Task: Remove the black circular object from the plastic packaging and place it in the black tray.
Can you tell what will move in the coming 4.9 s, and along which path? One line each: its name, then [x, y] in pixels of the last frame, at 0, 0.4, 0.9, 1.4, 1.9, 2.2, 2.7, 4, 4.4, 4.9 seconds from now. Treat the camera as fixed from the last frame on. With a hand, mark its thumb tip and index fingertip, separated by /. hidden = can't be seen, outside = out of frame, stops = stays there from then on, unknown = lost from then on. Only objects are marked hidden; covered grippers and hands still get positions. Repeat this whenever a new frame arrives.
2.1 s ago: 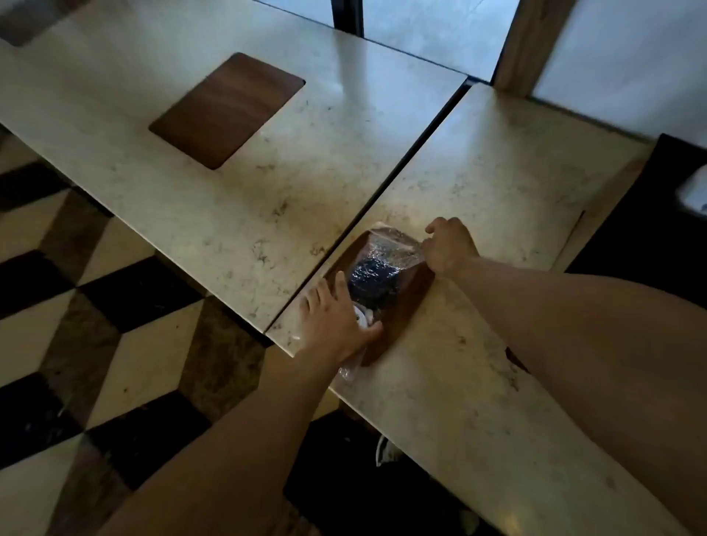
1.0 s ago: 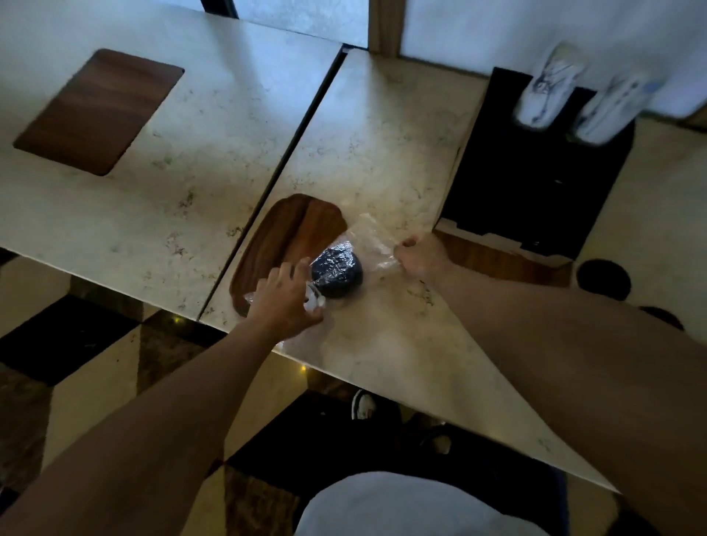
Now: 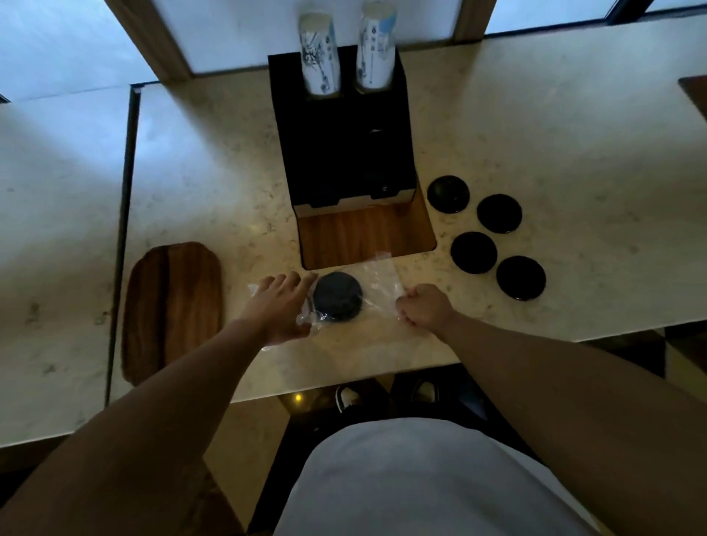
clear plastic bag: [331, 296] [333, 296] [353, 295] [351, 294] [356, 296] [356, 294] [354, 293] [339, 294] stops
stack of black lids: [337, 296] [337, 297] [342, 293] [342, 294] [342, 294] [342, 295] [342, 295] [340, 296] [352, 292] [356, 288]
left hand: [313, 332]/[312, 272] [335, 322]/[318, 267] [360, 313]/[339, 266] [358, 312]/[337, 268] [358, 313]/[338, 268] [358, 313]/[339, 268] [360, 319]/[335, 266] [342, 325]/[322, 277] [335, 313]/[327, 288] [355, 320]/[325, 269]
right hand: [398, 303]/[403, 309] [399, 283]/[409, 281] [377, 271]/[393, 273] [381, 272]/[390, 277] [400, 271]/[409, 283] [418, 270]/[425, 282] [409, 263]/[410, 268] [393, 285]/[391, 283] [397, 282]/[394, 281] [395, 278]/[394, 278]

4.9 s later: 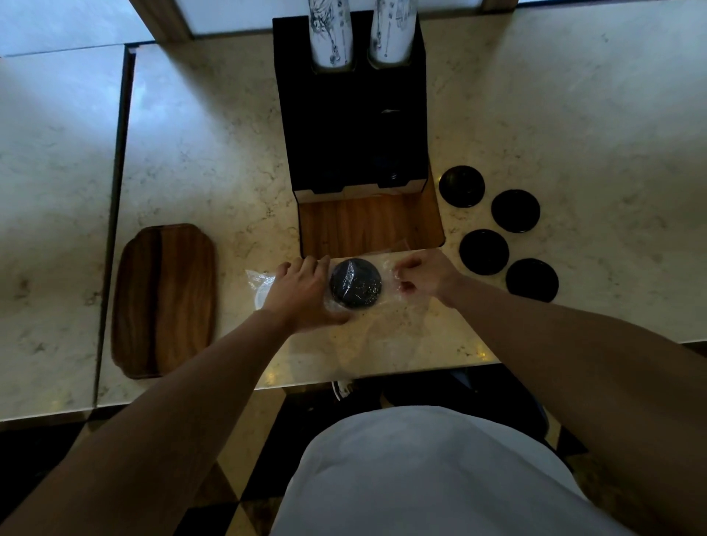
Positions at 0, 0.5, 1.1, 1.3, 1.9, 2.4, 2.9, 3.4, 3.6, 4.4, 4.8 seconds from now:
clear plastic bag: [340, 283] [348, 283] [349, 280] [350, 280] [354, 285] [370, 286] [378, 286] [384, 288] [387, 287] [360, 286] [347, 265]
stack of black lids: [356, 283] [367, 282] [370, 279] [371, 277] [400, 278] [430, 262] [413, 232] [418, 241] [425, 238] [402, 206] [402, 159]
stack of white lids: [266, 294] [266, 294] [266, 294] [266, 294] [266, 294] [266, 294] [266, 294] [266, 294] [266, 294] [266, 294] [288, 297]
left hand: [352, 319]/[324, 260] [348, 300]/[343, 284] [345, 291]/[340, 286] [346, 293]/[341, 285] [347, 302]/[338, 282] [374, 295]/[355, 249] [394, 266]/[369, 245] [396, 279]/[375, 252] [395, 279]/[375, 254] [346, 309]/[351, 259] [336, 279]/[331, 250]
right hand: [398, 275]/[396, 275] [398, 280]/[393, 277] [387, 271]/[389, 276] [384, 270]/[385, 270] [414, 266]/[411, 268] [448, 248]/[453, 253] [431, 223]/[426, 222] [435, 222]/[431, 222] [443, 217]/[435, 218] [405, 202]/[403, 191] [411, 157]/[416, 151]

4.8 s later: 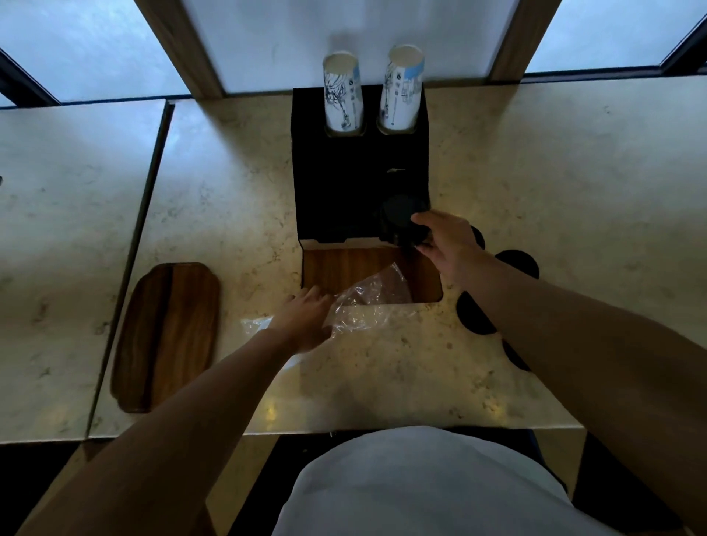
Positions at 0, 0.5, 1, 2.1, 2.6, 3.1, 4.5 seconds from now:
stack of black lids: [403, 219] [393, 192] [389, 197] [391, 208] [392, 208] [389, 206] [388, 204]
right hand: [410, 219]/[417, 212] [397, 189]/[417, 187] [393, 195]/[413, 191] [402, 211]/[406, 205] [399, 207]/[407, 198] [394, 202]/[400, 179] [378, 229]/[392, 191]

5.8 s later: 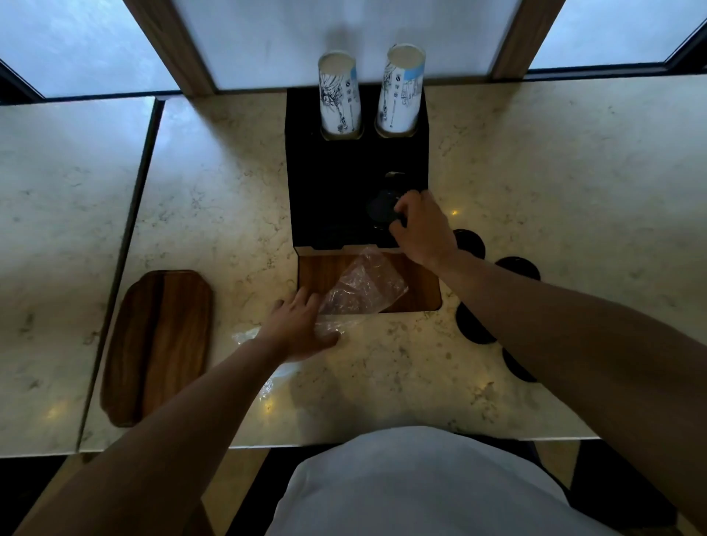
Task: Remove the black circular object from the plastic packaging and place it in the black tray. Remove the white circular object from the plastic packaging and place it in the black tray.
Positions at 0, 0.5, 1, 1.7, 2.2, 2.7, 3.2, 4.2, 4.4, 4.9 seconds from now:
clear plastic bag: [336, 309] [323, 319] [322, 336] [328, 341] [328, 341] [333, 342] [338, 342] [328, 341] [323, 339] [317, 342]
stack of white lids: [282, 362] [288, 347] [289, 348] [304, 351] [329, 343] [333, 343] [348, 342] [357, 332] [369, 319] [382, 282]
left hand: [340, 335]/[322, 294] [307, 382]/[276, 310] [274, 383]/[262, 335] [309, 395]/[279, 315] [303, 365]/[299, 343] [327, 381]/[306, 317] [323, 357]/[318, 351] [319, 362]/[312, 334] [311, 365]/[300, 328] [319, 349]/[292, 304]
right hand: [395, 222]/[399, 209] [375, 289]/[371, 288] [384, 318]/[378, 316] [385, 327]/[377, 318] [388, 330]/[376, 319] [378, 331]/[374, 323] [372, 333]/[374, 329] [366, 325]/[369, 321] [378, 304]/[382, 304] [398, 270]/[400, 272]

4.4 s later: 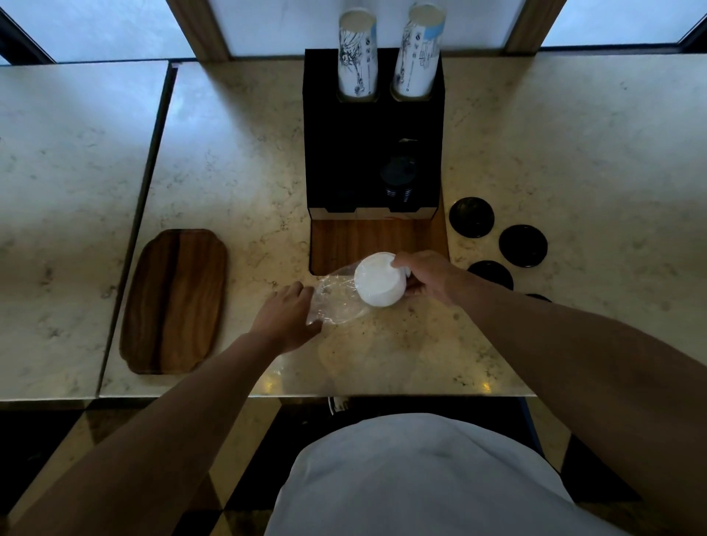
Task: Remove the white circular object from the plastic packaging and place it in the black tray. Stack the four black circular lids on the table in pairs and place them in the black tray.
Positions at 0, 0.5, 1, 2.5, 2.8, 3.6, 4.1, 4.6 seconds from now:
clear plastic bag: [334, 301] [329, 301] [318, 309] stops
stack of white lids: [380, 280] [394, 244] [387, 228] [339, 167] [340, 174] [343, 171] [342, 180] [342, 180]
left hand: [323, 322]/[312, 287] [333, 302]/[305, 263] [354, 260]/[337, 241] [323, 157]/[330, 178] [320, 144]/[329, 172] [333, 135]/[329, 168] [348, 180]/[351, 191] [433, 236]/[441, 244]
right hand: [389, 264]/[393, 265] [410, 231]/[412, 234] [405, 217]/[408, 219] [342, 168]/[358, 168] [333, 173]/[345, 173] [331, 182]/[335, 184] [381, 178]/[377, 190] [475, 243]/[470, 248]

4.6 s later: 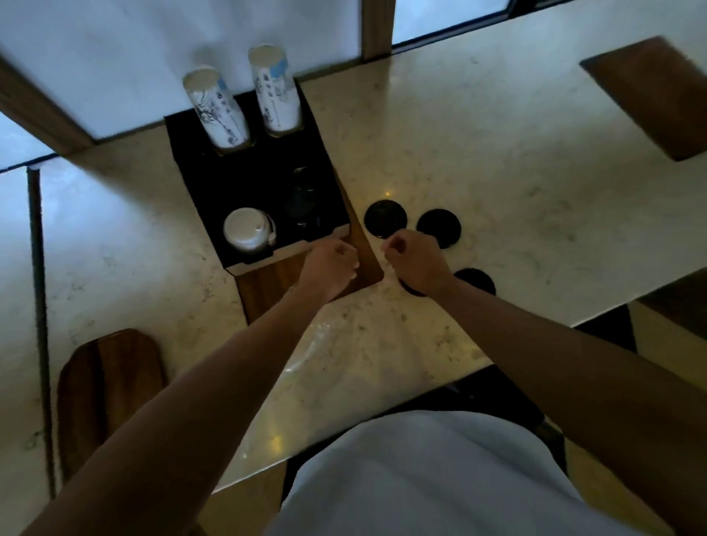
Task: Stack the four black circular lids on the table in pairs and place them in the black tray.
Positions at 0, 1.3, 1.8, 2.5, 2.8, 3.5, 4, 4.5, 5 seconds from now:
black round lid: [416, 282] [425, 266] [396, 281] [370, 290] [363, 284] [378, 278] [394, 260] [389, 246] [381, 252]
black round lid: [474, 286] [459, 274] [425, 270] [416, 272] [412, 267] [382, 273] [396, 255] [391, 241] [383, 246]
black round lid: [439, 228] [439, 228] [439, 228] [439, 228] [439, 228] [439, 228] [439, 228] [434, 225] [408, 239]
left hand: [350, 254]/[358, 260] [433, 273]/[433, 281] [379, 280]/[382, 276] [353, 289]/[353, 284] [346, 286]/[348, 281] [358, 272]/[367, 273] [375, 257]/[380, 257] [374, 249]/[373, 245] [367, 251]/[371, 251]
right hand: [390, 246]/[388, 252] [442, 300]/[461, 265] [425, 278]/[439, 258] [411, 295]/[426, 253] [405, 292]/[422, 248] [383, 297]/[390, 255] [405, 253]/[405, 243] [427, 243]/[435, 211] [398, 250]/[410, 220]

